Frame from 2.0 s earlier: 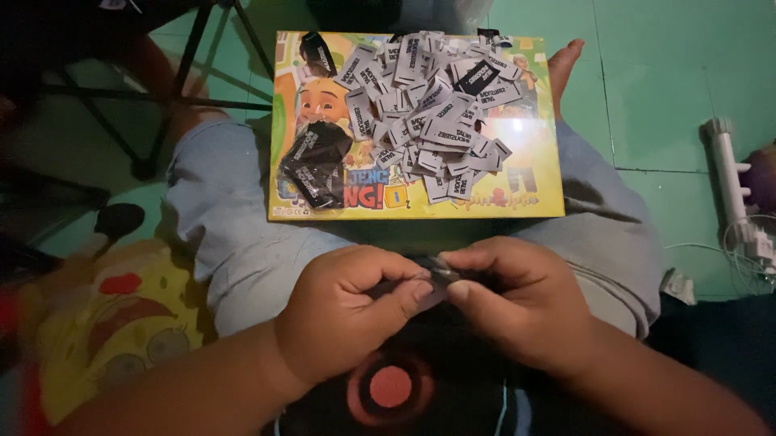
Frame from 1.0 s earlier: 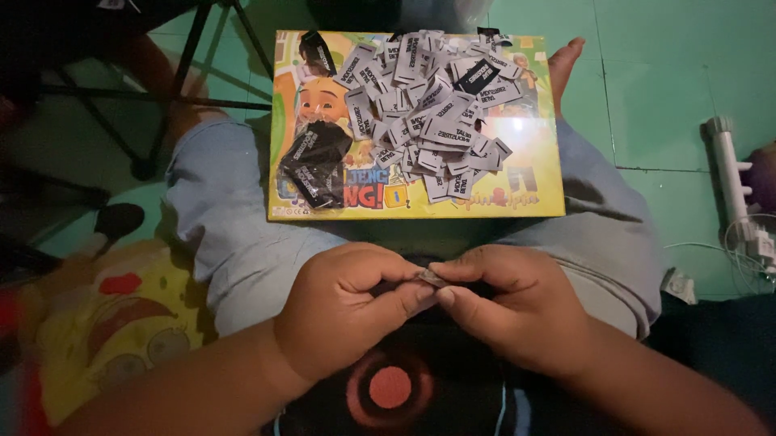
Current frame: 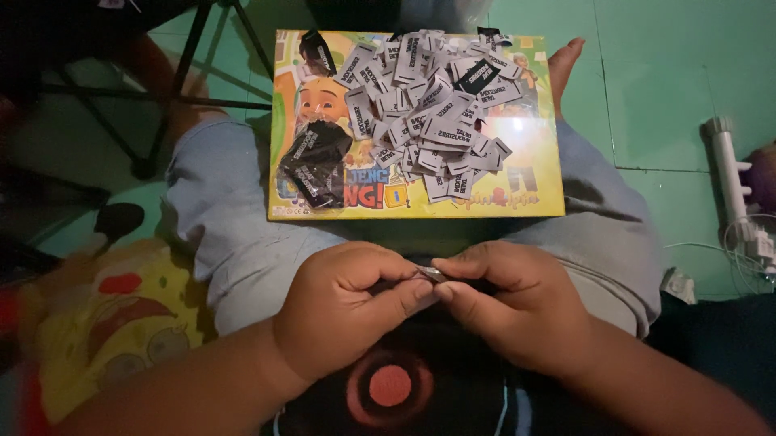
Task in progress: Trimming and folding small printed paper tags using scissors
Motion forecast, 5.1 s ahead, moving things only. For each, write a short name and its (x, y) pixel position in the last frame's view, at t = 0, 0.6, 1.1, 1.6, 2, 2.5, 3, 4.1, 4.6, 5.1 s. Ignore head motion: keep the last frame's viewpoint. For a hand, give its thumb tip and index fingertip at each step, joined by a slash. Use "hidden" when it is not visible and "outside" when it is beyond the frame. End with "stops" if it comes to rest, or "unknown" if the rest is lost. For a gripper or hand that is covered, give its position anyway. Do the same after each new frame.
small black thread snips: (438, 275) hidden hidden (554, 218) (520, 207) (519, 204) (521, 207) (515, 205) stops
white printed tag: (424, 275) (403, 294) (433, 100) (449, 131) stops
left hand: (430, 287)/(424, 282) (420, 262)/(426, 265) (349, 236)/(346, 231) (321, 210)/(312, 194) (318, 211)/(317, 209) (330, 217)/(320, 213) (321, 221)/(328, 208) (336, 224)/(328, 208) (313, 217)/(320, 206) (318, 218)/(316, 210)
right hand: (445, 294)/(440, 266) (425, 276)/(434, 280) (446, 89)/(453, 108) (536, 226)/(539, 244) (510, 216)/(516, 223) (510, 217)/(515, 219) (511, 215)/(520, 222) (508, 217)/(502, 205) (510, 217)/(503, 205) (508, 218)/(511, 218)

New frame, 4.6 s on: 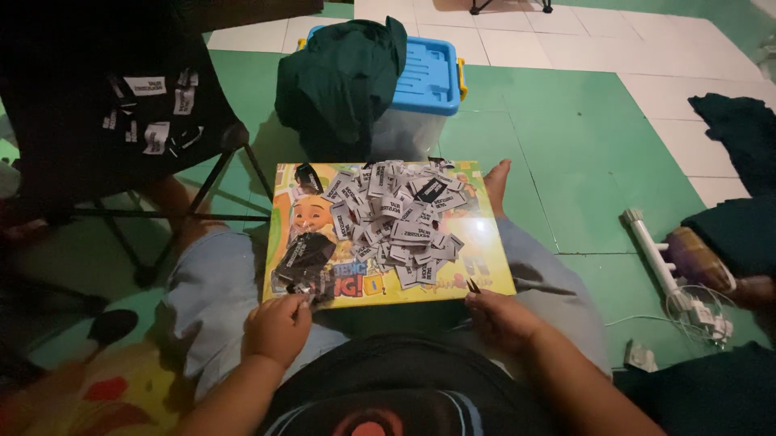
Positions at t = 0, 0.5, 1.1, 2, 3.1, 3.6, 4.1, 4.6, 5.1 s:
small black thread snips: (473, 287) (472, 288) (475, 289) (476, 288) (434, 346) (430, 344) (433, 311) (457, 257) (469, 238)
white printed tag: hidden hidden (296, 300) (287, 295) (397, 366) (397, 369) (405, 340) (429, 276) (439, 257)
dark green cloth: (339, 85) (339, 85) (339, 85) (339, 85) (339, 85) (339, 85) (339, 85) (339, 85) (300, 83)
left hand: (302, 308)/(307, 299) (306, 308)/(304, 302) (294, 300)/(294, 295) (271, 279)/(283, 284) (413, 368)/(399, 366) (396, 347)/(397, 356) (404, 323)/(407, 318) (386, 175)/(379, 164) (363, 83)/(326, 68)
right hand: (470, 299)/(464, 289) (469, 299)/(472, 300) (465, 302)/(468, 302) (469, 295)/(477, 305) (406, 362)/(409, 361) (405, 364)/(413, 366) (410, 327)/(426, 333) (431, 272)/(438, 269) (447, 262)/(453, 255)

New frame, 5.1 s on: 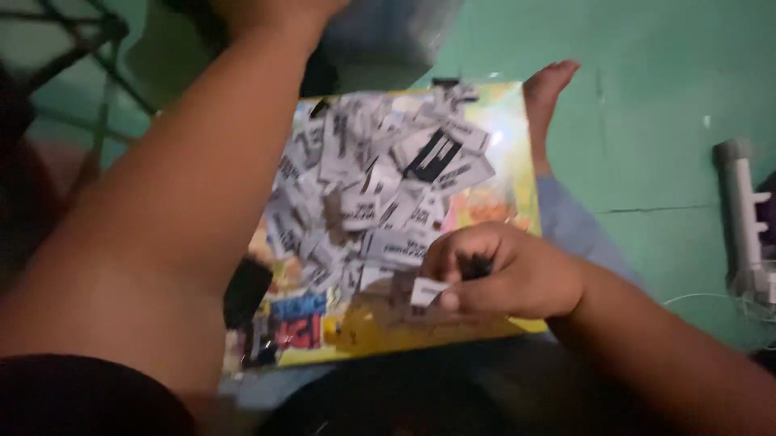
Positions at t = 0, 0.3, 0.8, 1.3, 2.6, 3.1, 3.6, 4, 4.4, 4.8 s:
small black thread snips: (474, 266) (458, 266) (489, 259) (493, 252) (483, 346) (490, 340) (489, 336) (458, 339) (493, 300) (517, 274)
white printed tag: (428, 294) (413, 296) (457, 272) (463, 265) (418, 387) (407, 385) (406, 373) (377, 358) (409, 196) (409, 201)
dark green cloth: (234, 27) (226, 18) (172, 52) (116, 88) (101, 153) stops
left hand: (334, 10)/outside (245, 10)/outside unknown
right hand: (438, 304)/(449, 292) (423, 299)/(435, 288) (461, 277)/(471, 275) (469, 268)/(482, 268) (460, 374)/(458, 360) (450, 352)/(459, 357) (447, 346)/(454, 356) (421, 352)/(431, 357) (441, 193)/(447, 204) (499, 279)/(499, 292)

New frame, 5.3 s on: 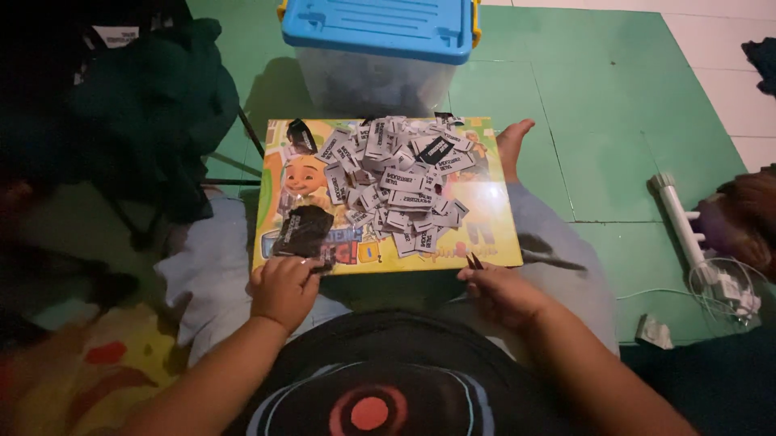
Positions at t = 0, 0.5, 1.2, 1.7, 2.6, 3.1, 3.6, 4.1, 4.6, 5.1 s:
small black thread snips: (474, 263) (481, 266) (481, 269) (479, 268) (532, 254) (493, 334) (510, 310) (546, 288) (559, 308) (501, 311)
white printed tag: hidden hidden (302, 273) (300, 280) (264, 275) (401, 358) (415, 353) (420, 318) (425, 343) (389, 354)
left hand: (316, 278)/(317, 266) (303, 273)/(300, 261) (306, 286)/(295, 279) (292, 285)/(291, 284) (258, 238)/(271, 260) (394, 322)/(407, 309) (391, 381)/(359, 377) (378, 348)/(365, 313) (343, 340)/(351, 340) (364, 355)/(371, 344)
right hand: (462, 275)/(460, 278) (466, 280)/(467, 273) (462, 282)/(479, 286) (461, 281)/(478, 290) (506, 267)/(515, 281) (436, 380)/(427, 337) (449, 326)/(461, 335) (488, 296)/(497, 300) (497, 324)/(504, 326) (443, 340)/(443, 303)

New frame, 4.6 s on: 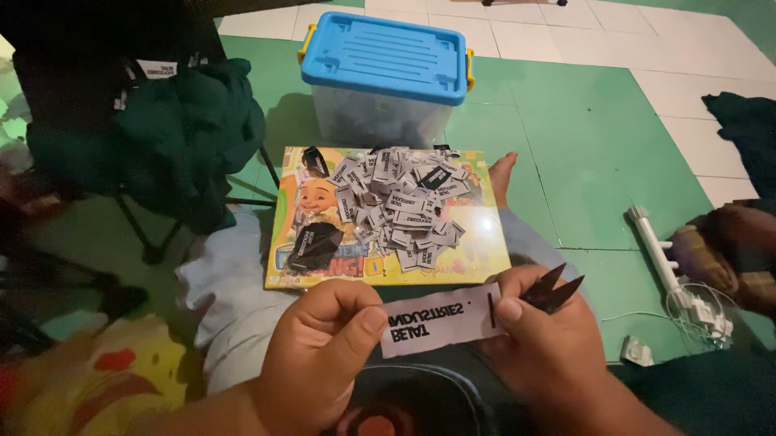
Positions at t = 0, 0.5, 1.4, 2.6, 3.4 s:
small black thread snips: (547, 293) (500, 300) (465, 314) (434, 338) (432, 340)
white printed tag: (440, 321) (412, 329) (390, 319) (377, 337) (381, 343)
left hand: (375, 315)/(380, 317) (391, 329)/(396, 322) (396, 322)/(404, 318) (403, 338)/(406, 334) (408, 345)/(411, 337)
right hand: (499, 307)/(503, 311) (453, 324)/(452, 296) (435, 335)/(428, 326) (449, 353)/(419, 311) (444, 355)/(426, 315)

